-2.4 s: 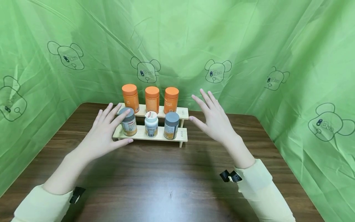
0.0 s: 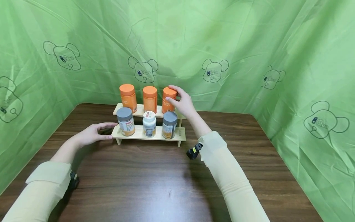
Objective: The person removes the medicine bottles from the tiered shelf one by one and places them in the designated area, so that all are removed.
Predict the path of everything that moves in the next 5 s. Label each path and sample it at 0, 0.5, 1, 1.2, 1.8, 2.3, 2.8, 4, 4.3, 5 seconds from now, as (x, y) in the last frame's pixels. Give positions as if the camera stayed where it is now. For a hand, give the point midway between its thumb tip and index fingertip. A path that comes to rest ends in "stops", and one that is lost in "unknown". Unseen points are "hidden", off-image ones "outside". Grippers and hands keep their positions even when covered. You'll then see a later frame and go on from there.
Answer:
orange medicine bottle: (169, 100) (176, 100) (183, 99) (188, 98) (201, 99) (205, 104) (205, 110) (201, 115) stops
right hand: (166, 91) (174, 90) (182, 89) (187, 88) (201, 90) (205, 97) (206, 104) (203, 109) (205, 107) (204, 100)

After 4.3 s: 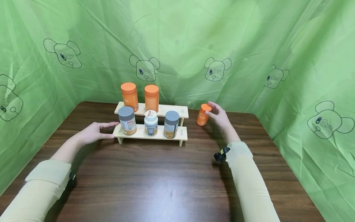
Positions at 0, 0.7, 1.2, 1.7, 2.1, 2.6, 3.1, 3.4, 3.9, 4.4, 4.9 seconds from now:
right hand: (207, 106) (207, 100) (201, 94) (192, 89) (180, 85) (165, 83) (154, 85) (151, 86) (149, 89) (150, 88) (153, 84)

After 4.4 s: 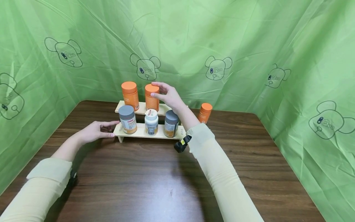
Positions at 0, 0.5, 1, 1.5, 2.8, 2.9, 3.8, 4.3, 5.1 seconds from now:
orange medicine bottle: (152, 97) (156, 95) (162, 92) (172, 88) (206, 88) (209, 89) (226, 99) (226, 104) (222, 112)
right hand: (150, 88) (153, 83) (160, 80) (172, 76) (210, 78) (213, 79) (231, 90) (231, 96) (225, 105)

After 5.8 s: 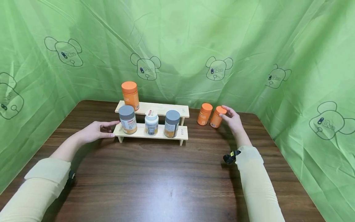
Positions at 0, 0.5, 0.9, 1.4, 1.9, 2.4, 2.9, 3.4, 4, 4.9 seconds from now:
right hand: (221, 110) (221, 109) (224, 105) (225, 100) (223, 93) (215, 88) (204, 83) (190, 79) (169, 78) (140, 84)

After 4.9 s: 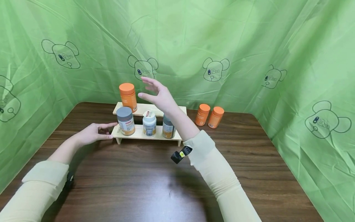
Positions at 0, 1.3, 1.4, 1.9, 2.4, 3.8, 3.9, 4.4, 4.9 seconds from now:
orange medicine bottle: (128, 97) (128, 97) (128, 97) (129, 97) (129, 98) (141, 89) (142, 88) (150, 85) (161, 82)
right hand: (137, 85) (123, 86) (123, 87) (124, 88) (125, 89) (137, 79) (138, 79) (148, 74) (159, 71)

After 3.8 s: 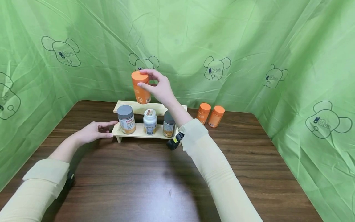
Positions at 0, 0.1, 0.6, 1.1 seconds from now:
orange medicine bottle: (141, 87) (143, 87) (151, 83) (162, 80)
right hand: (138, 77) (139, 77) (149, 72) (160, 69)

